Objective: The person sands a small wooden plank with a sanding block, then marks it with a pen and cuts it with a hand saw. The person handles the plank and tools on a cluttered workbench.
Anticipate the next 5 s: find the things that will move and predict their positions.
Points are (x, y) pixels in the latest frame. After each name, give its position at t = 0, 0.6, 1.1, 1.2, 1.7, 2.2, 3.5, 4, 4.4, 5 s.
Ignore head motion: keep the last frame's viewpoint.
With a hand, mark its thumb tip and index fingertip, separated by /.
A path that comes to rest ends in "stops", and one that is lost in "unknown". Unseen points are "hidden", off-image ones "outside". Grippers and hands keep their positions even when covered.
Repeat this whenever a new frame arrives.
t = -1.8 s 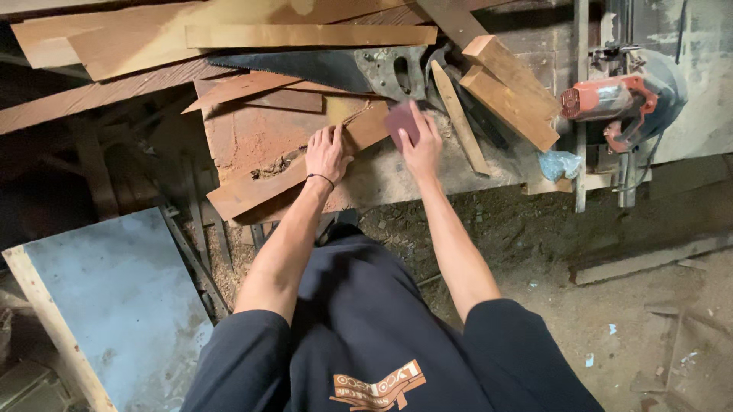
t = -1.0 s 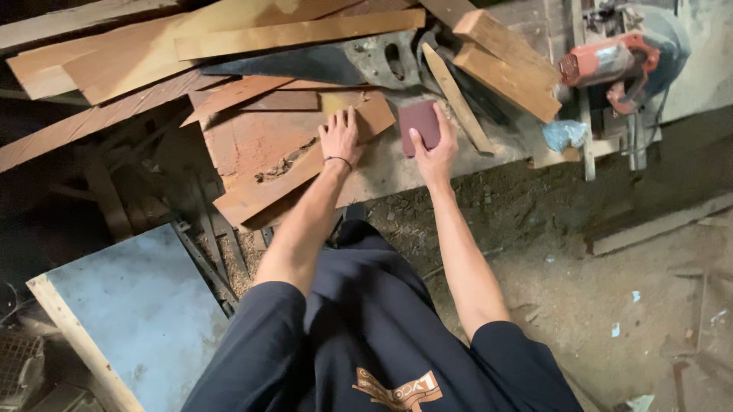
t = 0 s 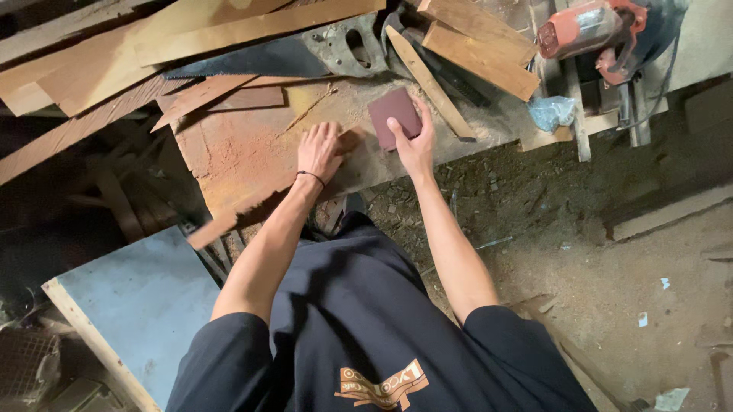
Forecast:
small reddish-brown wooden plank: (277, 188) (276, 186) (273, 187) (273, 187) (268, 185) (267, 185) (248, 186) (247, 186) (245, 185) (240, 195)
maroon sanding block: (394, 118) (365, 111) (356, 101) (358, 100) (369, 115) (373, 118) (331, 100) (326, 105) (317, 99) (321, 117)
left hand: (337, 155)/(336, 127) (325, 150)/(322, 125) (330, 147)/(323, 127) (330, 148)/(324, 130) (324, 151)/(324, 122) (325, 148)/(325, 126) (310, 147)/(296, 122) (309, 145)/(297, 121) (309, 147)/(298, 121) (306, 152)/(298, 126)
right hand: (390, 121)/(411, 96) (358, 114)/(375, 87) (352, 103)/(366, 73) (355, 106)/(366, 74) (363, 118)/(372, 86) (369, 120)/(379, 90) (318, 111)/(331, 75) (324, 107)/(335, 69) (310, 99)/(318, 71) (316, 115)/(323, 84)

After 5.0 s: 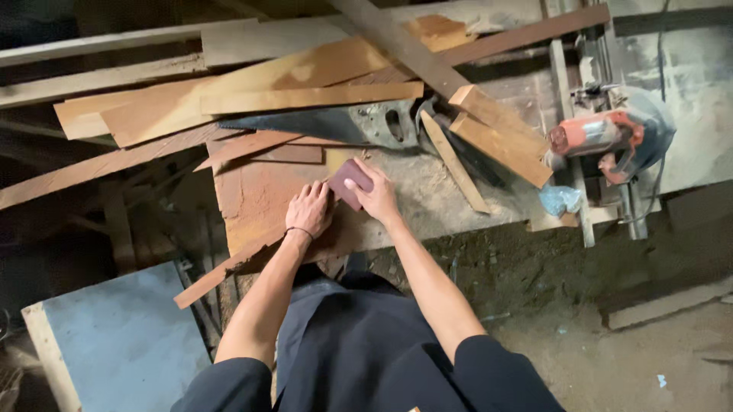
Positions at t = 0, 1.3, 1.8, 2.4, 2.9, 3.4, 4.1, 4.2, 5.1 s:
small reddish-brown wooden plank: (261, 244) (268, 235) (269, 240) (269, 240) (264, 227) (271, 224) (260, 210) (259, 209) (257, 215)
maroon sanding block: (350, 183) (357, 185) (345, 169) (348, 173) (384, 182) (400, 188) (390, 191) (385, 187) (361, 177)
left hand: (328, 211)/(326, 187) (331, 202)/(323, 185) (327, 203)/(319, 179) (332, 200)/(319, 180) (337, 198)/(323, 174) (344, 213)/(338, 161) (348, 185)/(343, 177) (349, 207)/(333, 189) (342, 205)/(337, 181)
right hand: (346, 181)/(356, 156) (345, 191)/(353, 169) (336, 172)/(339, 152) (340, 179)/(339, 162) (378, 178)/(388, 159) (396, 183)/(408, 165) (385, 190)/(397, 170) (379, 186)/(389, 167) (354, 182)/(367, 160)

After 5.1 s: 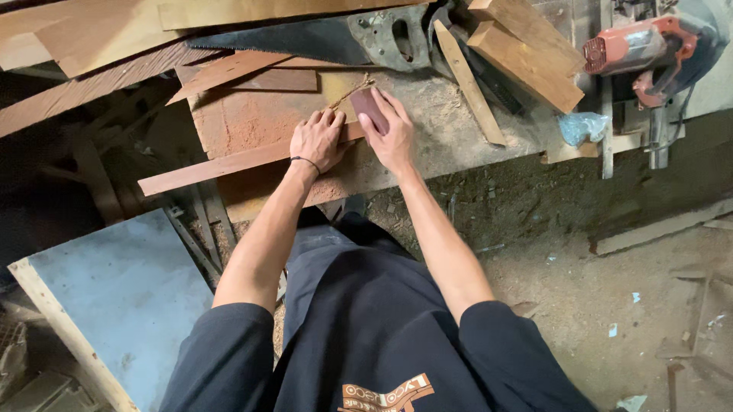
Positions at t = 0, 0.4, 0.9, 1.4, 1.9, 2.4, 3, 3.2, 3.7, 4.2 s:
small reddish-brown wooden plank: (252, 159) (254, 159) (252, 160) (254, 160) (255, 157) (256, 159) (257, 144) (259, 140) (259, 137) (231, 149)
maroon sanding block: (370, 112) (376, 110) (374, 114) (376, 134) (384, 147) (394, 127) (409, 134) (400, 122) (387, 134) (327, 122)
left hand: (347, 145)/(340, 118) (346, 146)/(342, 119) (343, 151)/(341, 121) (340, 150)/(340, 118) (339, 153)/(340, 117) (352, 145)/(337, 115) (361, 133)/(338, 110) (366, 143)/(341, 100) (361, 148)/(344, 103) (296, 131)/(295, 106)
right hand: (362, 118)/(376, 91) (369, 113)/(385, 89) (364, 120)/(378, 96) (366, 136)/(373, 112) (374, 156)/(379, 131) (382, 135)/(407, 100) (401, 141)/(418, 113) (394, 125)/(417, 96) (381, 137)/(395, 106) (325, 126)/(341, 97)

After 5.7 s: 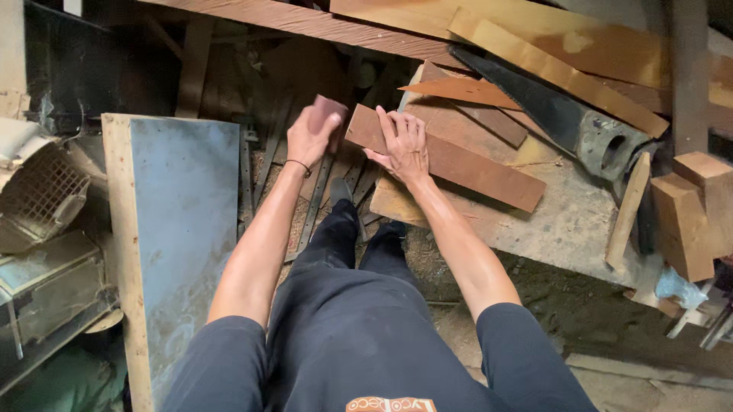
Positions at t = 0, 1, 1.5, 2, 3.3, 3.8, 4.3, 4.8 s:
small reddish-brown wooden plank: (444, 159) (448, 156) (469, 167) (490, 191) (553, 221) (547, 200) (518, 184) (466, 174)
maroon sanding block: (328, 121) (343, 106) (376, 100) (389, 119) (437, 113) (436, 104) (392, 91) (350, 107)
left hand: (338, 115)/(325, 110) (336, 89)/(347, 92) (373, 91)/(384, 94) (395, 119)/(401, 125) (471, 124)/(469, 134) (473, 112)/(470, 115) (420, 102)/(402, 95) (359, 126)/(342, 102)
right hand: (367, 151)/(382, 106) (374, 152)/(391, 107) (407, 164)/(436, 119) (425, 180)/(463, 137) (511, 210)/(576, 169) (499, 190)/(551, 149) (466, 169)/(502, 124) (390, 162)/(406, 119)

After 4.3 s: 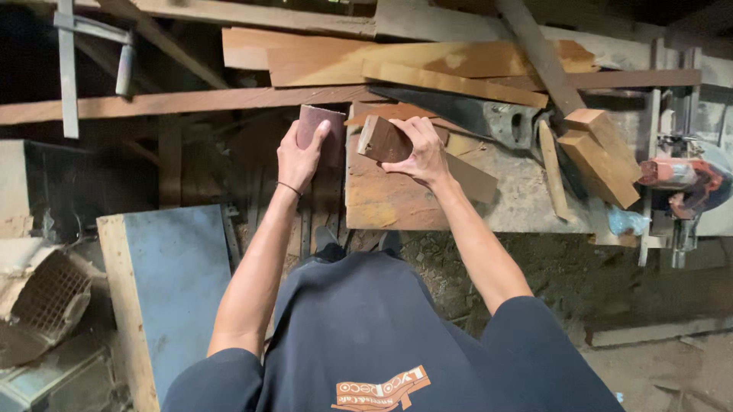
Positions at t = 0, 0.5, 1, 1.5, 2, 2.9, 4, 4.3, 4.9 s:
small reddish-brown wooden plank: (428, 161) (400, 175) (421, 181) (420, 183) (439, 186) (393, 194) (395, 170) (435, 180) (436, 179)
maroon sanding block: (321, 134) (297, 158) (365, 162) (466, 190) (515, 194) (515, 173) (532, 191) stops
left hand: (325, 124)/(315, 126) (299, 165)/(282, 153) (372, 178)/(348, 149) (363, 167)/(343, 164) (411, 185)/(399, 155) (444, 205)/(431, 166) (366, 193)/(366, 157) (428, 190)/(433, 163) (597, 218)/(592, 212)
right hand: (386, 165)/(394, 122) (338, 187)/(337, 150) (387, 163)/(392, 145) (451, 195)/(477, 184) (505, 194)/(534, 191) (504, 167)/(504, 160) (438, 190)/(438, 157) (491, 189)/(491, 187) (590, 223)/(589, 225)

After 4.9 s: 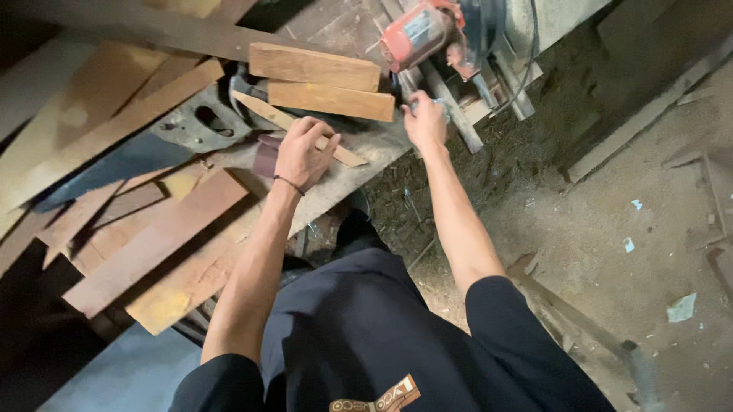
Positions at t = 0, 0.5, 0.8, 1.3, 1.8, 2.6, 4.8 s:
dark pen: hidden (377, 96) (384, 108) (361, 136) (275, 168) (298, 112) (257, 100)
thick wooden block with a knot: (331, 102) (331, 102) (331, 102) (331, 102) (331, 102) (322, 94) (303, 45)
thick orange-brown wooden block: (315, 68) (315, 68) (315, 68) (315, 68) (315, 68) (315, 68) outside
left hand: (337, 139)/(329, 137) (364, 140)/(358, 139) (365, 147)/(357, 148) (369, 147)/(372, 148) (270, 157)/(279, 160) (316, 115)/(311, 109) (267, 105)/(272, 112)
right hand: (406, 102)/(411, 102) (386, 105)/(386, 107) (383, 125)/(392, 124) (368, 170)/(373, 167) (371, 150)/(379, 141) (364, 111)/(380, 92) (279, 9)/outside

